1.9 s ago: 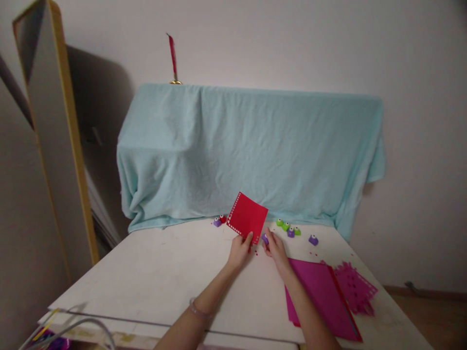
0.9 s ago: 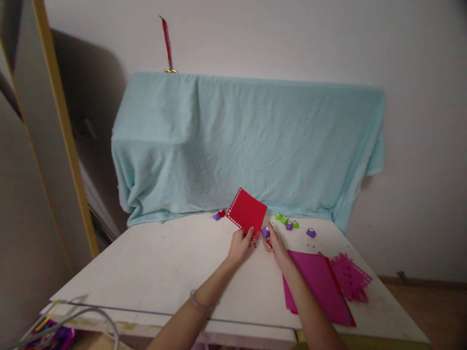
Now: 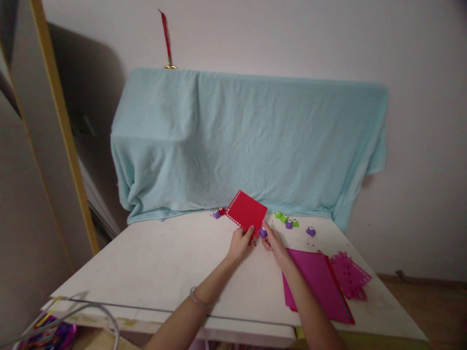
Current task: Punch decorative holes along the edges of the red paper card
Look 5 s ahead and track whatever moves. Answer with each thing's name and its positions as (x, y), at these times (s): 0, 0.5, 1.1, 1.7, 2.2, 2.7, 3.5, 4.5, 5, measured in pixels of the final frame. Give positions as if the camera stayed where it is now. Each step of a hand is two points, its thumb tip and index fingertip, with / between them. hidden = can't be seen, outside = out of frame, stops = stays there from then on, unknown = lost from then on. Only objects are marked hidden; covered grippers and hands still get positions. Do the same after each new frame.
right hand: (263, 222)/(266, 238) (262, 223)/(265, 237) (260, 225)/(262, 233) stops

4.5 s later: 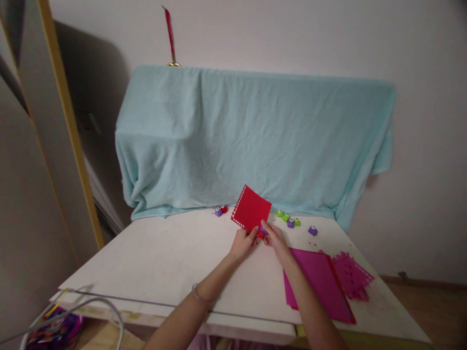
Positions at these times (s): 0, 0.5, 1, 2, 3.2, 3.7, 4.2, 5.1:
purple craft punch: (263, 230) (263, 230) (263, 230) (271, 227) (272, 226) (271, 228) (270, 232) (270, 232)
left hand: (257, 227)/(258, 238) (257, 228)/(258, 237) (259, 230)/(261, 230) (256, 225)/(257, 231) (248, 220)/(249, 228) (246, 220)/(250, 235) stops
right hand: (263, 222)/(262, 230) (262, 223)/(263, 230) (261, 224)/(265, 232) (275, 217)/(268, 230) (267, 223)/(273, 227) (267, 228)/(271, 226) (268, 232)/(270, 231) (309, 233)/(313, 225)

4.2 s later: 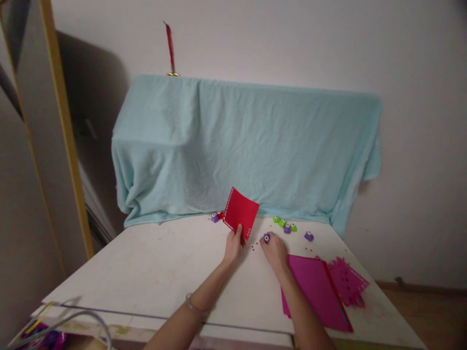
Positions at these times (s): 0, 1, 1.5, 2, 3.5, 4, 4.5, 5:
purple craft punch: (309, 236) (305, 236) (286, 221) (255, 232) (255, 231) (254, 232) (256, 232) (259, 232)
left hand: (241, 224)/(246, 239) (240, 223)/(246, 239) (243, 223)/(248, 236) (248, 229)/(246, 232) (252, 233)/(251, 229) (253, 234)/(252, 230) (252, 232)/(252, 225) (253, 234)/(252, 224)
right hand: (265, 238)/(267, 237) (305, 239)/(309, 231) (285, 222)/(287, 219) (255, 235)/(255, 228) (258, 234)/(257, 226) (259, 231)/(259, 226) (258, 230)/(255, 230) (258, 231)/(258, 231)

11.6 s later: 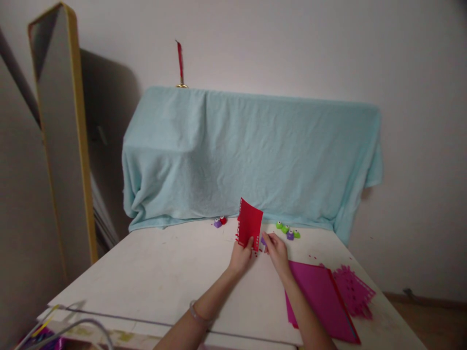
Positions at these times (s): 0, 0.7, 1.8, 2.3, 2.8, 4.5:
left hand: (252, 237)/(253, 234) (253, 237)/(255, 238) stops

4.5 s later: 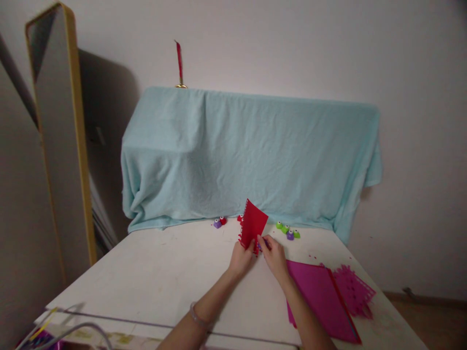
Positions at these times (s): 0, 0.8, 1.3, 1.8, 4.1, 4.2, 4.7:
red paper card: hidden (252, 225) (251, 225) (251, 225) (246, 228) (246, 228) (243, 232)
right hand: (260, 239)/(261, 246) (261, 238)/(260, 245) (261, 238)/(260, 244) (261, 238)/(260, 243) (268, 234)/(268, 237) stops

